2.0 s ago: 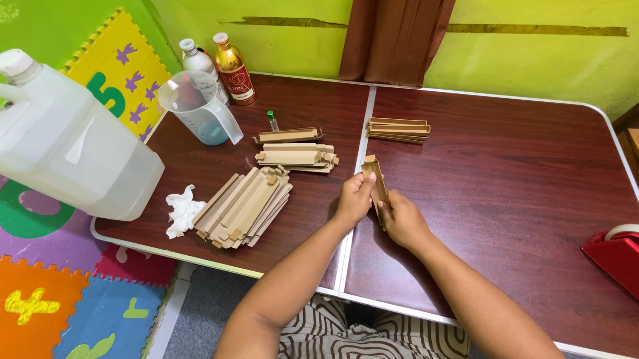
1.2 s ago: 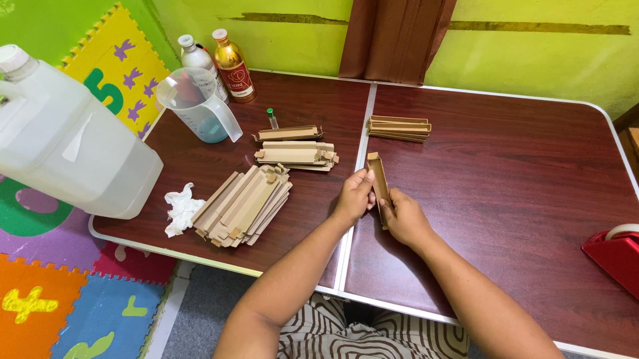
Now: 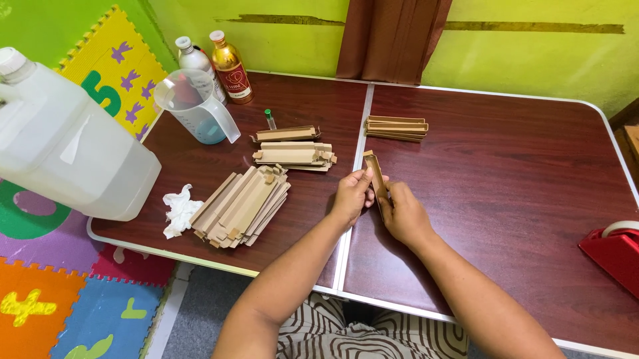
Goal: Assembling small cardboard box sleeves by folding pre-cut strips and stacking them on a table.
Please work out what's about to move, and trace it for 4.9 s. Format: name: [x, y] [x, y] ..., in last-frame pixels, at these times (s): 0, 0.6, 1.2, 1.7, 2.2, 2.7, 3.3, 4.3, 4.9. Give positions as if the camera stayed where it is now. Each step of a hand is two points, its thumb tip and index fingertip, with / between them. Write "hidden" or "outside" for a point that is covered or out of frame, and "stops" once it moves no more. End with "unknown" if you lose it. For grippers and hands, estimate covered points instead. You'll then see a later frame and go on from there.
narrow brown cardboard box: [378, 186] [378, 190] [381, 196] [396, 207] [398, 213] stops
left hand: [373, 166]/[378, 172] [378, 171]/[382, 171] [386, 180]/[385, 175] [402, 199]/[405, 187] [404, 205]/[406, 192] [404, 205]/[407, 192] [407, 206]/[409, 190] [410, 204]/[411, 188] [406, 207]/[407, 191]
right hand: [382, 200]/[386, 189] [381, 202]/[382, 191] [388, 196]/[388, 190] [401, 190]/[406, 178] [402, 191]/[405, 182] [403, 190]/[410, 182] [403, 191]/[418, 177] [407, 190]/[407, 181] [404, 188]/[405, 183]

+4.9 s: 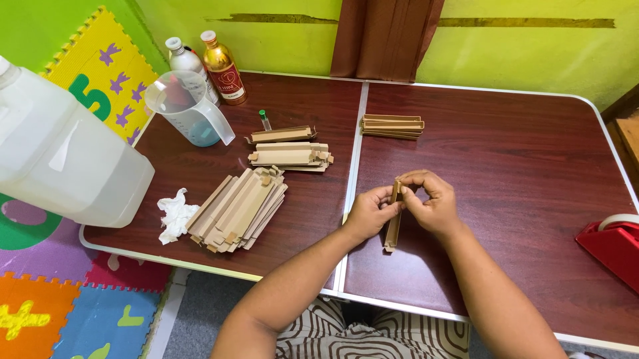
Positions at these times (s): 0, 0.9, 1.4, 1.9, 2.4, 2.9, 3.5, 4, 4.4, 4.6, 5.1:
narrow brown cardboard box: [394, 215] [395, 217] [397, 218] [396, 218] [374, 184] [378, 184] [390, 191] [395, 181] [399, 184] [397, 191] [396, 199]
left hand: [403, 205]/[404, 189] [403, 206]/[405, 189] [402, 206]/[405, 189] [404, 206]/[407, 191] [366, 167]/[354, 159] [363, 167]/[352, 154] [388, 204]/[390, 187] [394, 200]/[390, 176] [398, 194]/[398, 174] [391, 189]/[396, 177] [397, 195]/[397, 174]
right hand: [402, 186]/[402, 182] [404, 185]/[404, 183] [409, 185]/[405, 185] [407, 186]/[400, 181] [384, 204]/[385, 185] [396, 199]/[393, 186] [402, 195]/[396, 181] [407, 181]/[423, 159] [408, 181]/[427, 167] [405, 182]/[419, 172] [398, 186]/[408, 175]

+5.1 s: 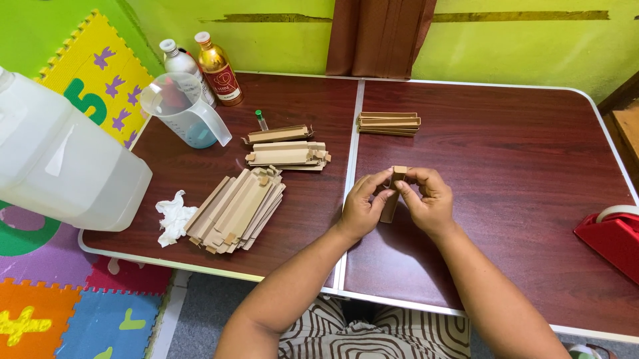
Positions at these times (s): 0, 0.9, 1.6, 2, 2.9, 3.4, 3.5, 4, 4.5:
narrow brown cardboard box: [392, 195] [392, 198] [394, 200] [392, 201] [394, 202] [395, 203] [395, 203] [393, 203] [384, 183]
left hand: [393, 191]/[393, 170] [394, 193]/[396, 175] [396, 192]/[397, 173] [395, 190]/[398, 173] [396, 195]/[399, 177] [398, 195]/[400, 178] [398, 194]/[401, 176] [396, 192]/[398, 174] [380, 181]/[373, 161]
right hand: [394, 182]/[403, 171] [399, 187]/[414, 157] [402, 185]/[407, 173] [397, 187]/[401, 173] [400, 184]/[405, 178] [404, 180]/[408, 174] [401, 182]/[413, 171] [398, 183]/[408, 180] [380, 194]/[384, 168]

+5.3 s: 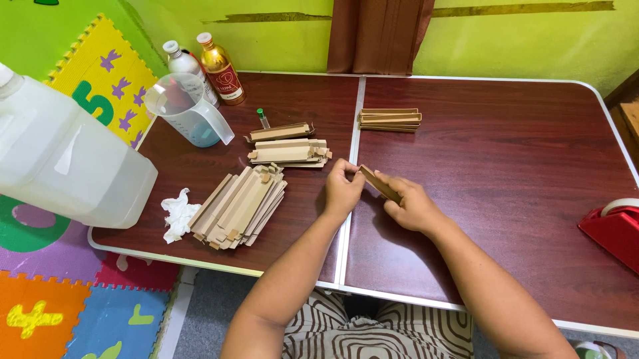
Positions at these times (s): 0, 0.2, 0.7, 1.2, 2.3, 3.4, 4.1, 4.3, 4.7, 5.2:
narrow brown cardboard box: [380, 185] [381, 186] [382, 186] [385, 180] [387, 179] [388, 162] [387, 165] [385, 167] [402, 159] [399, 184]
left hand: [362, 174]/[361, 171] [362, 176]/[361, 172] [362, 174]/[365, 169] [360, 172]/[369, 158] [365, 172]/[360, 149] [356, 163]/[356, 150] [355, 164]/[358, 154] [355, 164]/[360, 154] [373, 174]/[369, 158] [392, 188]/[392, 169]
right hand: [389, 200]/[376, 174] [387, 203]/[376, 177] [389, 204]/[377, 179] [395, 196]/[384, 171] [396, 194]/[384, 169] [413, 172]/[416, 155] [410, 178]/[422, 162] [405, 182]/[417, 165] [430, 158]/[436, 140] [416, 168]/[419, 151]

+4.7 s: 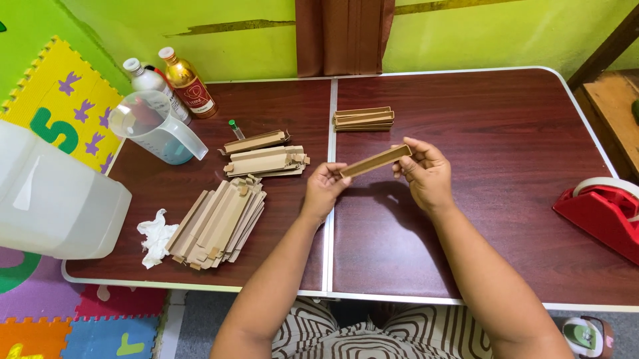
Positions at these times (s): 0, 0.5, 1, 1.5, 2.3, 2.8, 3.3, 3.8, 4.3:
narrow brown cardboard box: [375, 161] [375, 186] [367, 196] [368, 187] stops
left hand: [350, 178]/[344, 162] [368, 191]/[366, 172] [370, 189]/[369, 174] [367, 188]/[369, 177] [368, 189]/[368, 182] [366, 188]/[365, 179] [366, 188]/[368, 179] stops
right hand: [402, 158]/[406, 139] [390, 169]/[391, 152] [379, 180]/[380, 172] [372, 181]/[373, 175] [368, 186]/[371, 177] [370, 185]/[370, 177] [373, 184]/[380, 178] stops

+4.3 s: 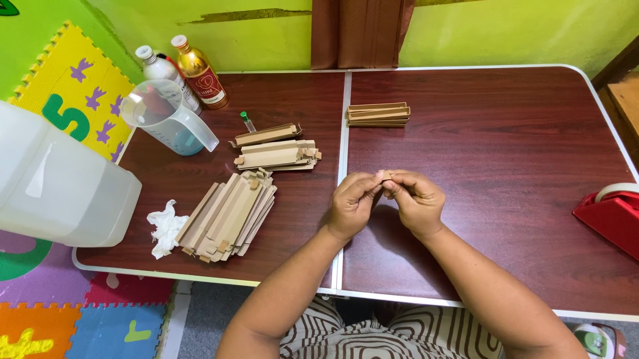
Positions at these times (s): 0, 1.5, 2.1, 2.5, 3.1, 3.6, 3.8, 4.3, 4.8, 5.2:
narrow brown cardboard box: [381, 186] [380, 158] [382, 159] [380, 157] [381, 157] [379, 159] [379, 160] [378, 161] [372, 166] [369, 175]
left hand: [382, 183]/[385, 178] [347, 162]/[345, 164] [353, 167]/[342, 159] [349, 166]/[334, 149] [351, 168]/[343, 149] [351, 167]/[348, 154] [350, 165]/[346, 153] [352, 168]/[347, 158] [345, 159]/[339, 149] [361, 165]/[354, 154]
right hand: [387, 181]/[392, 178] [412, 162]/[410, 152] [417, 160]/[415, 149] [415, 159]/[416, 144] [408, 166]/[420, 139] [408, 165]/[414, 148] [407, 167]/[413, 151] [405, 165]/[410, 148] [391, 178]/[395, 165] [375, 194]/[376, 180]

